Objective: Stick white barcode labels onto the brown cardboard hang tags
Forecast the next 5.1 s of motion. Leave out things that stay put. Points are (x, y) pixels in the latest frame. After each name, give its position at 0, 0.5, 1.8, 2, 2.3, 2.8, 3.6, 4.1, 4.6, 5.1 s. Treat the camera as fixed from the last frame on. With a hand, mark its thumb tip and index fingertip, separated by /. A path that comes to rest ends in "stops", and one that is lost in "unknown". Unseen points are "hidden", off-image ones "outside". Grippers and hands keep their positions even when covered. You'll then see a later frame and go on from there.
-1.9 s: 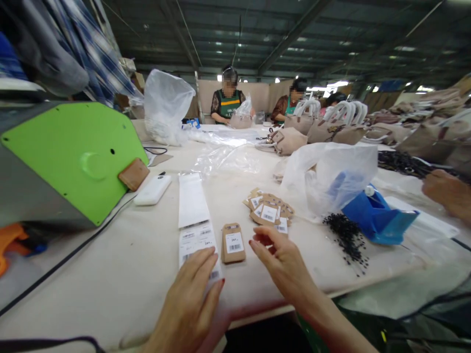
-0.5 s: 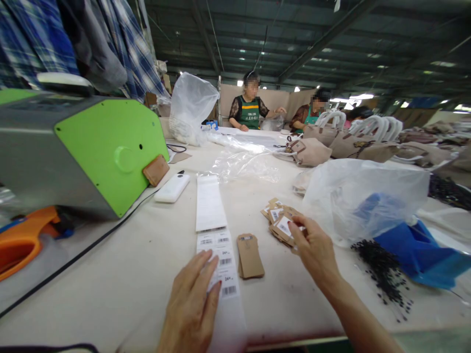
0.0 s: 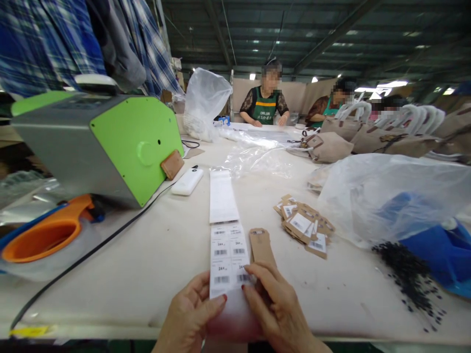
backing strip of barcode labels: (229, 259) (229, 254) (233, 258) (233, 258) (233, 258) (233, 258) (208, 242) stops
white barcode label: (220, 274) (220, 273) (240, 311) (241, 315) (241, 306) (257, 298) (274, 253) (265, 248) stops
left hand: (225, 290)/(226, 267) (237, 309)/(244, 291) unknown
right hand: (251, 288)/(243, 272) (235, 291)/(222, 272) (256, 322)/(252, 318) (254, 330)/(250, 323) (271, 306)/(265, 296) (269, 288)/(269, 300) (278, 245)/(279, 256) (267, 238)/(270, 250) stops

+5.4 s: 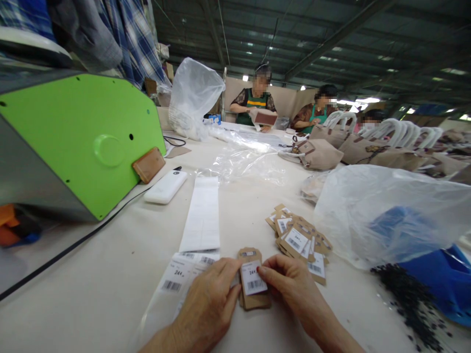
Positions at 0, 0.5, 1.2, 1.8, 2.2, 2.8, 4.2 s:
brown cardboard hang tag: (253, 277) (253, 277) (253, 277) (253, 277) (253, 277) (254, 280) (287, 235)
backing strip of barcode labels: (183, 276) (183, 276) (183, 276) (183, 276) (183, 276) (183, 276) (193, 279)
white barcode label: (254, 278) (254, 279) (251, 277) (253, 280) (253, 280) (255, 282) (287, 236)
left hand: (235, 285)/(247, 273) (233, 286)/(252, 282) (234, 288)/(253, 281) (232, 287)/(251, 286) (233, 292)/(255, 290) (232, 291)/(257, 286) (198, 265)/(204, 240)
right hand: (257, 266)/(260, 278) (258, 268)/(259, 279) (261, 278)/(250, 267) (270, 308)/(260, 305) (253, 251)/(249, 258) (251, 255)/(255, 255) (261, 301)/(249, 297)

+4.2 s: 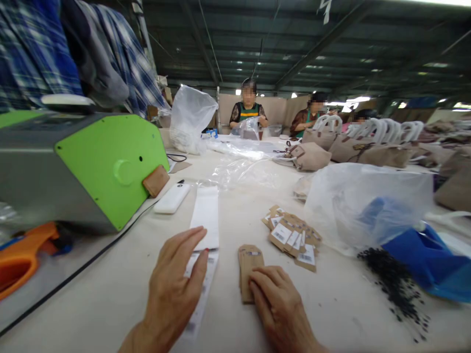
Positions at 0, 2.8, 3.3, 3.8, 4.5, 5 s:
backing strip of barcode labels: (200, 275) (202, 281) (202, 281) (195, 280) (199, 255) (201, 253)
white barcode label: hidden hidden hidden (270, 304) (258, 274) (256, 274)

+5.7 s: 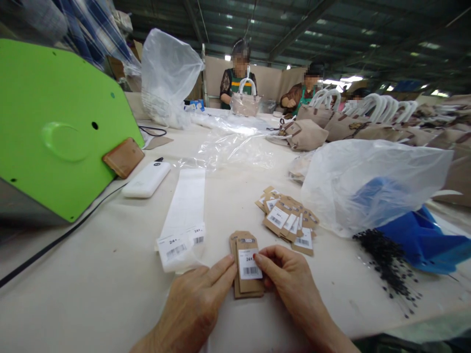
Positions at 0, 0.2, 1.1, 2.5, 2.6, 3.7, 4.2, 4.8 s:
brown cardboard hang tag: (248, 265) (248, 265) (248, 265) (249, 263) (249, 264) (287, 217) (287, 221) (287, 221)
brown cardboard hang tag: hidden hidden hidden hidden hidden (246, 266) (248, 260) (250, 254)
stack of blank brown tags: (246, 266) (246, 266) (246, 266) (246, 266) (246, 266) (246, 266) (231, 263) (250, 257)
backing strip of barcode labels: (182, 246) (182, 246) (182, 246) (182, 246) (182, 246) (182, 246) (178, 253) (174, 280)
white barcode label: (249, 264) (250, 264) (248, 265) (250, 262) (250, 263) (289, 217) stops
left hand: (220, 279)/(238, 264) (217, 280)/(238, 264) (224, 283)/(241, 268) (215, 284)/(241, 270) (215, 284)/(241, 270) (216, 284)/(240, 269) (190, 333)/(213, 313) (170, 310)/(171, 280)
right hand: (254, 253)/(254, 263) (255, 254)/(255, 263) (255, 257)/(255, 265) (249, 241)/(254, 246) (251, 241)/(255, 245) (287, 221)/(288, 209) (217, 260)/(207, 248) (240, 258)/(235, 246)

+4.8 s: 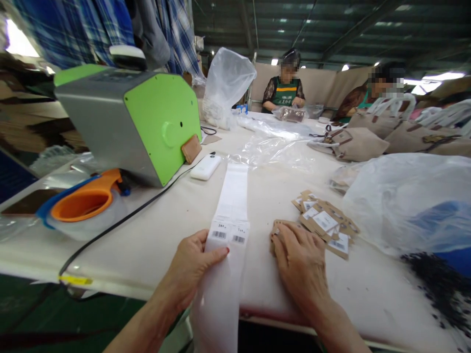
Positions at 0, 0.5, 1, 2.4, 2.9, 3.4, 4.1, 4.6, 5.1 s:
brown cardboard hang tag: (286, 237) (294, 245) stops
backing strip of barcode labels: (228, 237) (204, 256) (195, 282) (211, 303) (228, 289) stops
white barcode label: hidden hidden hidden (227, 300) (264, 334) (288, 313) (331, 244) (326, 253) (326, 255)
left hand: (234, 247)/(227, 235) (199, 277)/(204, 259) (187, 318)/(198, 289) (194, 347)/(206, 334) unknown
right hand: (280, 235)/(275, 226) (243, 289)/(231, 277) (223, 332)/(208, 324) (246, 302)/(236, 293) (265, 352)/(273, 344) (321, 315)/(310, 303) (342, 245)/(336, 250) (339, 252)/(332, 256) (340, 256)/(332, 257)

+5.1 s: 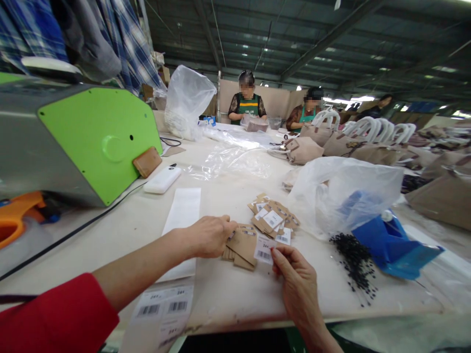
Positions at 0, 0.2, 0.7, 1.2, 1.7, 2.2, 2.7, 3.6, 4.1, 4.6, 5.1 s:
white barcode label: (265, 250) (265, 250) (267, 254) (268, 252) (267, 249) (247, 244) (241, 247) (241, 250) (239, 249) (240, 250) (244, 246)
left hand: (226, 239)/(234, 236) (226, 243)/(233, 241) (233, 232)/(235, 232) (250, 271)/(259, 252) (230, 271)/(244, 235) (228, 265)/(239, 253) (227, 259)/(239, 253) (230, 270)/(239, 253) (231, 271)/(236, 256) (229, 269)/(239, 259) (227, 270)/(242, 244)
right hand: (273, 248)/(272, 251) (272, 248)/(272, 252) (276, 252)/(275, 253) (278, 251)/(275, 253) (274, 245)/(273, 252) (250, 238)/(252, 248) (245, 239)/(247, 250) (248, 248)/(246, 253) (247, 257)/(237, 249) (245, 237)/(243, 229) (250, 225)/(252, 230)

